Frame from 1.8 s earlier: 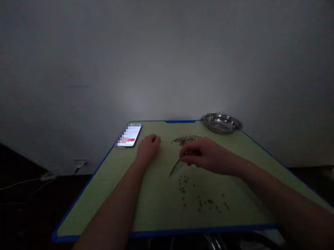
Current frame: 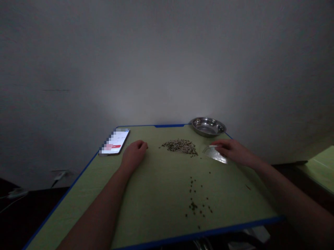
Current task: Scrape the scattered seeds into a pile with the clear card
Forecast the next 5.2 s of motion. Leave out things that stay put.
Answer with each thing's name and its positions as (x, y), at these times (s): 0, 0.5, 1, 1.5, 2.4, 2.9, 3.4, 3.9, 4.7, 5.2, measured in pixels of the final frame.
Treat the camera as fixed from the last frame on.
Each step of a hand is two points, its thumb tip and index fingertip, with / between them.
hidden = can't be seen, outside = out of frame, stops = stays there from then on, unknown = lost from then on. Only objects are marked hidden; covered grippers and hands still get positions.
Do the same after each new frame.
clear plastic protractor card: (216, 153) (213, 156) (210, 153) (205, 154) (207, 157) (207, 156) stops
right hand: (215, 148)/(210, 146) (209, 153)/(204, 151) (209, 148)/(202, 147) (206, 149)/(201, 148) (207, 151)/(202, 149) (206, 150)/(201, 148) (205, 150)/(199, 148) stops

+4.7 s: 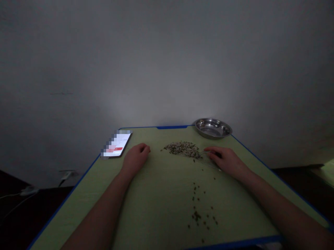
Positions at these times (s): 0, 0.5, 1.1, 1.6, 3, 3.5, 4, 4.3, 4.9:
clear plastic protractor card: (210, 160) (209, 159) (208, 160) (208, 161) (194, 184) (211, 174) (198, 193) (226, 186) (222, 205)
small batch of dark seeds: (200, 215) (200, 215) (200, 215) (200, 215) (200, 209) (200, 207) (201, 211) stops
right hand: (209, 154)/(203, 151) (207, 154)/(201, 152) (207, 154)/(201, 152) (206, 155)/(200, 153) (191, 175)/(187, 176) (210, 166)/(206, 167) (199, 184)/(194, 183) (226, 177)/(222, 174) (226, 196)/(217, 187)

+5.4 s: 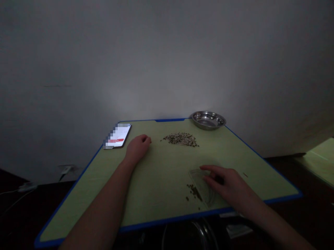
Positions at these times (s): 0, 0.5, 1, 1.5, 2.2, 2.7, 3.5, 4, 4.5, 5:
clear plastic protractor card: (203, 185) (194, 181) (194, 197) (196, 203) (200, 187) (217, 162) (194, 143) (182, 140) (189, 129) (180, 127)
small batch of dark seeds: (195, 193) (195, 195) (197, 209) (198, 213) hidden hidden hidden hidden hidden hidden
right hand: (206, 177)/(199, 169) (193, 172)/(186, 172) (189, 186)/(184, 186) (189, 192)/(185, 194) (198, 178)/(195, 179) (218, 152)/(216, 150) (195, 139)/(192, 137) (183, 133)/(180, 132) (190, 124)/(188, 122) (180, 122)/(178, 123)

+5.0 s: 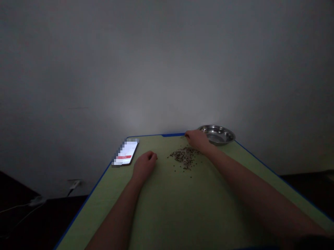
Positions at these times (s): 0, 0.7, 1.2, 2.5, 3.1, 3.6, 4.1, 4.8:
clear plastic protractor card: (188, 142) (189, 153) (193, 155) (218, 169) (227, 176) (228, 180) (228, 184) (222, 186)
right hand: (187, 136)/(186, 137) (190, 147)/(186, 148) (192, 149)/(188, 149) (213, 163)/(211, 166) (217, 170)/(219, 173) (217, 174)/(221, 176) (217, 176)/(219, 180) (213, 179)/(215, 183)

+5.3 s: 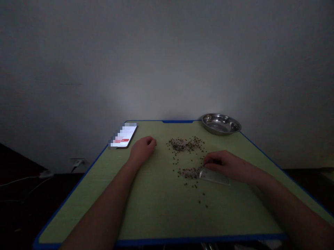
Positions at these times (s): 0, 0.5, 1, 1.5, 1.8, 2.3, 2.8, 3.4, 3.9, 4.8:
clear plastic protractor card: (214, 176) (214, 175) (215, 175) (213, 174) (212, 175) (211, 177) (208, 179) (203, 177) (200, 176) (194, 170)
right hand: (204, 166)/(205, 170) (204, 168)/(205, 172) (205, 168)/(206, 172) (204, 167)/(205, 171) (203, 167)/(204, 171) (201, 169)/(202, 173) (198, 171)/(197, 175) (194, 168)/(193, 171) (193, 168)/(192, 171) (188, 164)/(188, 168)

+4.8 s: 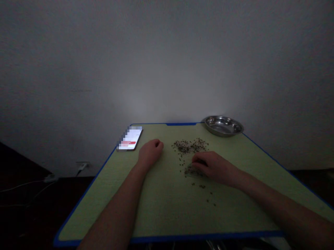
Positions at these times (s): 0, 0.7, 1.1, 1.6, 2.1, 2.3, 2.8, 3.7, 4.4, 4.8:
clear plastic protractor card: (200, 170) (197, 167) (194, 167) (187, 175) (197, 189) (200, 186) (198, 191) (201, 212) (203, 220) (206, 223)
left hand: (161, 143)/(161, 149) (161, 144)/(161, 149) (161, 144)/(161, 149) (161, 143)/(161, 149) (161, 143)/(161, 149) (161, 144)/(161, 149) (161, 143)/(161, 148) (161, 143)/(161, 148) (158, 139)/(160, 141) (152, 137)/(157, 135)
right hand: (194, 165)/(194, 168) (194, 160)/(195, 164) (189, 160)/(189, 162) (181, 168)/(179, 170) (189, 182)/(188, 184) (193, 180)/(192, 183) (192, 183)/(192, 188) (192, 202)/(191, 203) (195, 209)/(194, 214) (197, 214)/(195, 217)

